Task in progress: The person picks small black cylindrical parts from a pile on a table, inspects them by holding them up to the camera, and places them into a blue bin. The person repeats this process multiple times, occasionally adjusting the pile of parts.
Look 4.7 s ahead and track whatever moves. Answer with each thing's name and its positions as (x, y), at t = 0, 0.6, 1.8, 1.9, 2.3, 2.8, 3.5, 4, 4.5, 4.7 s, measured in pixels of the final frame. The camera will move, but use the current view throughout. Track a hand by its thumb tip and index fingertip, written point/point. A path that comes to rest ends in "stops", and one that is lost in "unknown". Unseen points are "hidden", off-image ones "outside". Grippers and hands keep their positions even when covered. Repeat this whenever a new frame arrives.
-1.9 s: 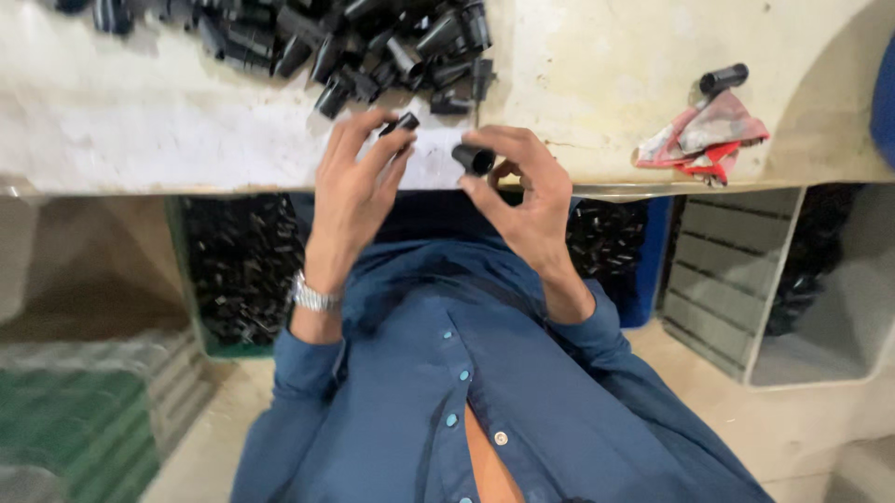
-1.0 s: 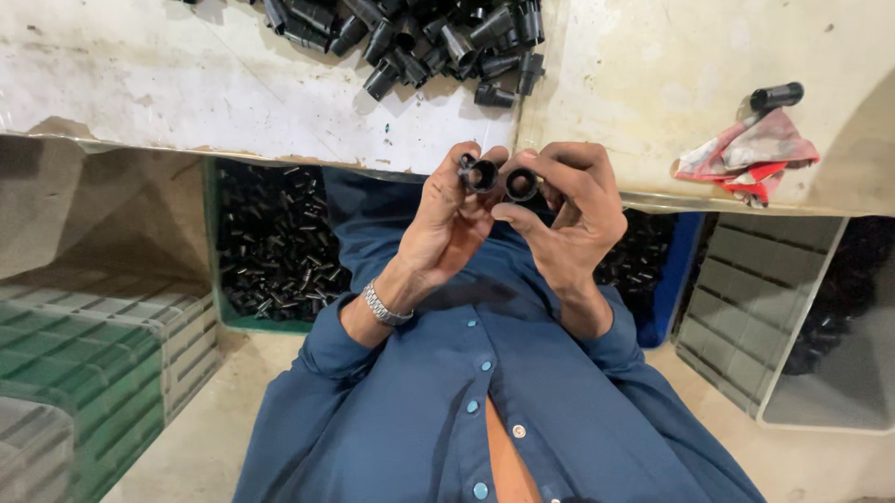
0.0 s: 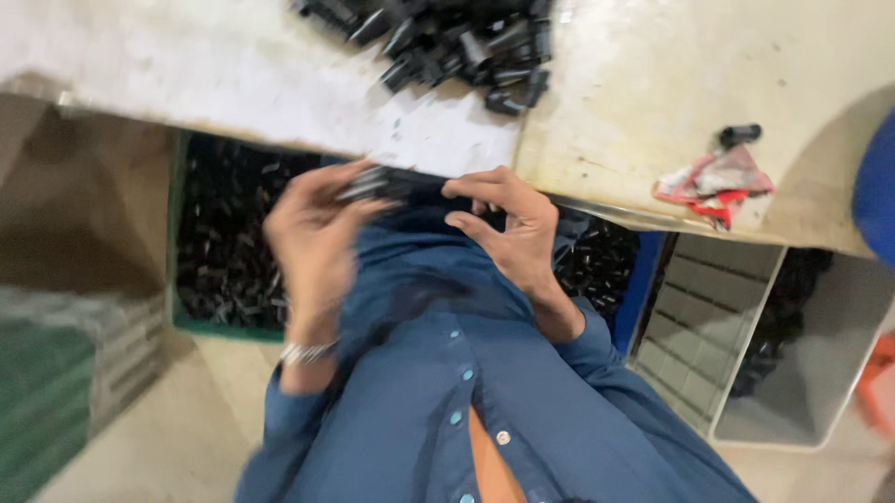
black cylindrical part: (505, 103) (505, 103) (550, 170) (549, 175) (542, 175) (535, 179) hidden hidden hidden hidden
black cylindrical part: hidden hidden hidden hidden hidden hidden hidden (508, 85) (529, 162) (534, 158)
black cylindrical part: (536, 87) (536, 87) (536, 87) (536, 87) (536, 87) (536, 87) (536, 87) (572, 107) (554, 157) (558, 163)
left hand: (370, 204)/(353, 176) (438, 135)/(446, 109) (522, 192)/(516, 140) (522, 196)/(520, 143) (522, 195)/(520, 145) (506, 193)/(507, 146) (437, 154)/(433, 121) (508, 113)/(515, 84) (532, 181)/(520, 101) (541, 178)/(519, 86)
right hand: (457, 217)/(466, 182) (502, 125)/(519, 71) (534, 190)/(563, 147) (533, 193)/(562, 150) (527, 197)/(554, 155) (511, 203)/(535, 157) (517, 113)/(534, 72) (568, 127)/(596, 105) (544, 175)/(574, 154) (549, 179)/(581, 159)

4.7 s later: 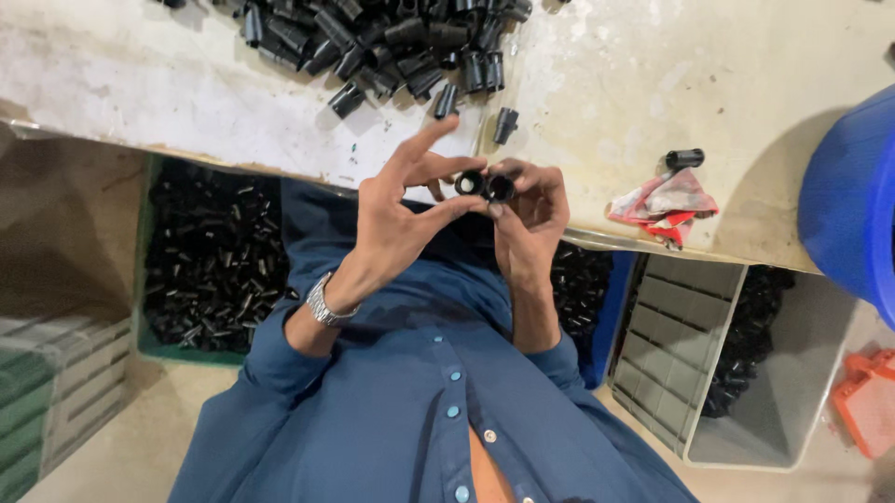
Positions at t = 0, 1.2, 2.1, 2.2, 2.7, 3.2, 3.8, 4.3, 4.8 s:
black cylindrical part: (446, 101) (446, 101) (446, 101) (446, 101) (452, 127) (486, 175) (482, 180) (485, 184) (481, 189)
black cylindrical part: (505, 124) (505, 124) (505, 124) (505, 124) (518, 131) (520, 172) (513, 190) stops
left hand: (478, 202)/(449, 116) (371, 214)/(359, 173) (328, 161)/(321, 147) (370, 147)/(364, 128) (456, 141)/(459, 104) (471, 186)/(476, 148) (481, 203)/(485, 160) (483, 211)/(480, 162) (480, 217)/(472, 169)
right hand: (491, 203)/(520, 184) (427, 211)/(434, 173) (482, 144)/(497, 107) (477, 146)/(504, 102) (500, 149)/(535, 115) (499, 190)/(533, 153) (495, 206)/(536, 178) (495, 209)/(536, 184) (496, 212)/(530, 184)

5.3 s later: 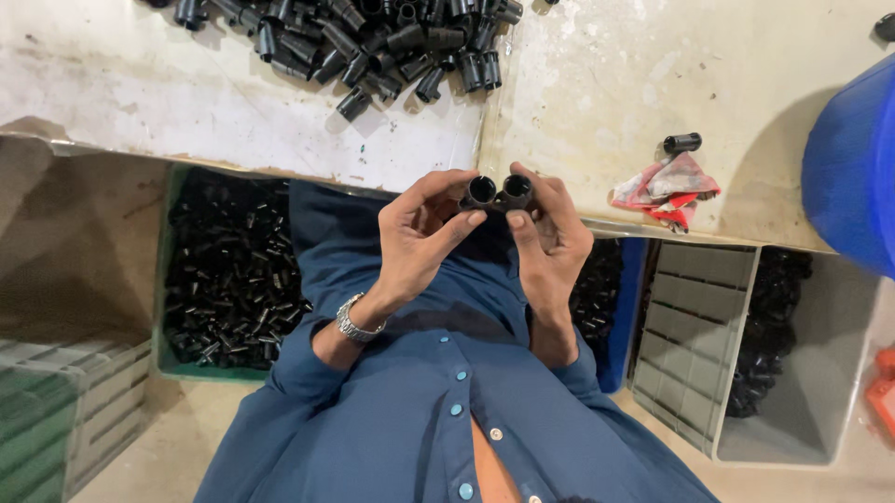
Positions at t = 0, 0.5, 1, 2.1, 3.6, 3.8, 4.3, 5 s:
black cylindrical part: (480, 191) (454, 218) (445, 193) hidden hidden hidden hidden hidden
black cylindrical part: (516, 190) (480, 232) (468, 209) hidden hidden hidden hidden hidden
black cylindrical part: hidden hidden hidden hidden (382, 84) (379, 104) (425, 177) (441, 207)
black cylindrical part: hidden hidden hidden hidden (433, 101) (443, 112) (459, 185) (468, 214)
left hand: (477, 218)/(472, 172) (451, 243)/(450, 198) (445, 223)/(443, 169) (258, 221)/(249, 210) (381, 93)/(375, 59) (380, 115)/(368, 82) (424, 190)/(426, 160) (446, 236)/(437, 189)
right hand: (509, 211)/(521, 173) (477, 245)/(479, 208) (470, 223)/(458, 181) (433, 134)/(411, 91) (429, 120)/(438, 72) (435, 129)/(451, 94) (454, 203)/(465, 170) (469, 227)/(478, 196)

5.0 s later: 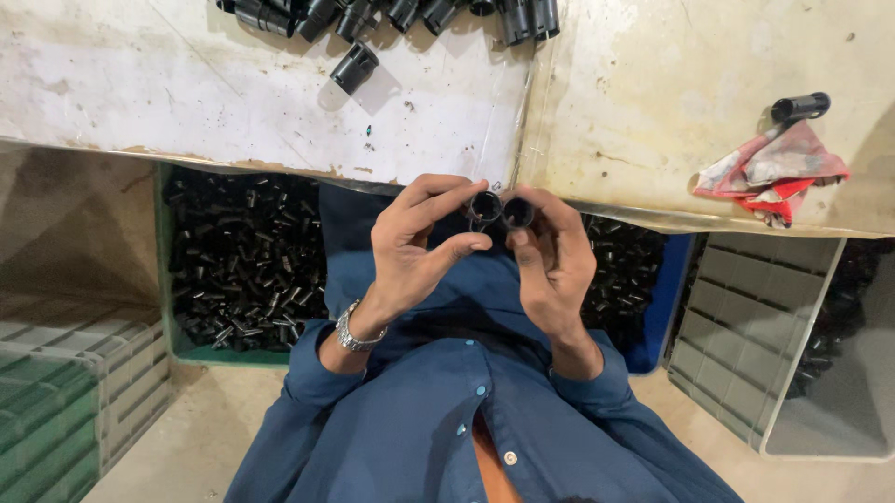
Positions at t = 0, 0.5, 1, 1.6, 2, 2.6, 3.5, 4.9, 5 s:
black cylindrical part: (484, 210) (481, 211) (484, 217) (488, 211) (488, 212) (490, 216) (478, 203) (409, 209) (383, 209)
black cylindrical part: (517, 214) (515, 211) (514, 224) (516, 220) (519, 226) (517, 231) (505, 206) (439, 191) (411, 198)
left hand: (490, 247)/(477, 184) (487, 250)/(476, 186) (492, 252)/(481, 191) (491, 243)/(486, 192) (491, 242)/(485, 191) (490, 235)/(493, 190) (479, 212)/(486, 181) (405, 224)/(393, 205) (374, 232)/(362, 218)
right hand: (518, 231)/(532, 190) (518, 228)/(525, 188) (506, 240)/(548, 198) (489, 242)/(529, 199) (485, 238)/(519, 203) (494, 228)/(518, 201) (483, 228)/(524, 196) (434, 208)/(443, 175) (409, 214)/(407, 176)

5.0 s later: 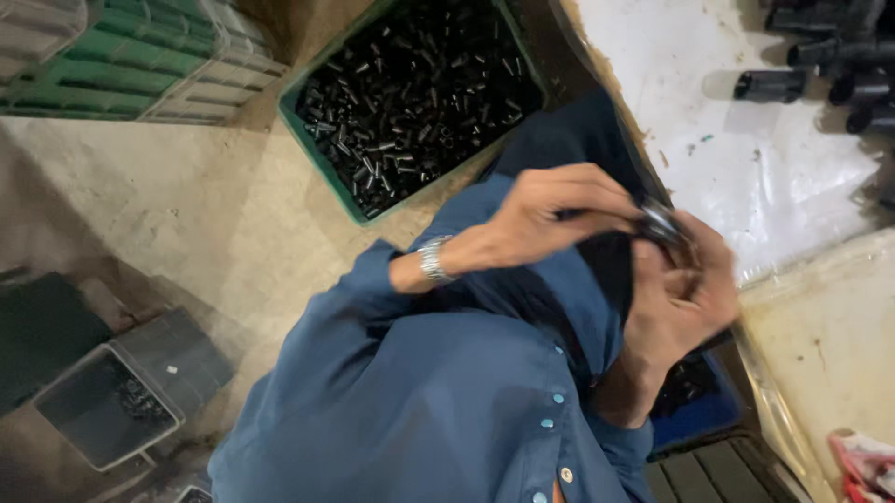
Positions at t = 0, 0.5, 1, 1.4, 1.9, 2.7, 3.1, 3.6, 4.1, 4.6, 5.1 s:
black cylindrical part: (771, 87) (771, 87) (771, 87) (836, 88) (863, 113) outside (783, 237) (773, 270) (757, 267) (748, 238) (751, 265)
black cylindrical part: hidden hidden hidden hidden hidden hidden outside (875, 339) (857, 337) (859, 330) (824, 327)
left hand: (610, 219)/(623, 202) (443, 113)/(441, 100) (799, 109)/(847, 79) (838, 109)/outside outside outside (781, 264)/(829, 224) (794, 291)/(835, 262) (785, 286)/(821, 257) (769, 254)/(808, 225) (770, 279)/(812, 253)
right hand: (646, 235)/(690, 212) (806, 255)/(840, 238) (845, 319)/(891, 300) outside outside outside (882, 263)/outside (839, 343)/outside (887, 387)/(828, 320) (891, 378)/(811, 322) (854, 372)/(810, 321)

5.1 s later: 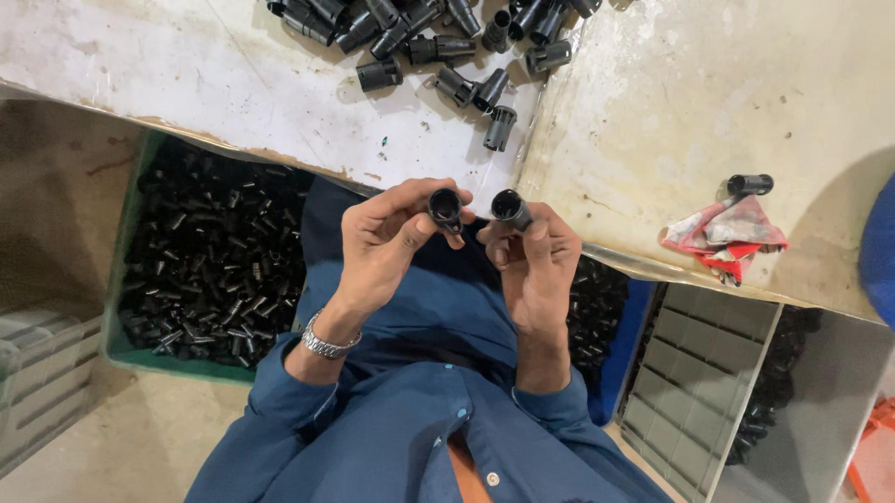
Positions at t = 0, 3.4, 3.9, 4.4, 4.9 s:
black cylindrical part: (750, 184) hidden (590, 242) stops
black cylindrical part: (499, 129) (499, 129) (510, 170) (519, 211) (543, 232)
left hand: (430, 221)/(448, 181) (483, 198)/(492, 184) (527, 186)/(532, 141) (516, 219)/(511, 172) (529, 233)/(542, 216)

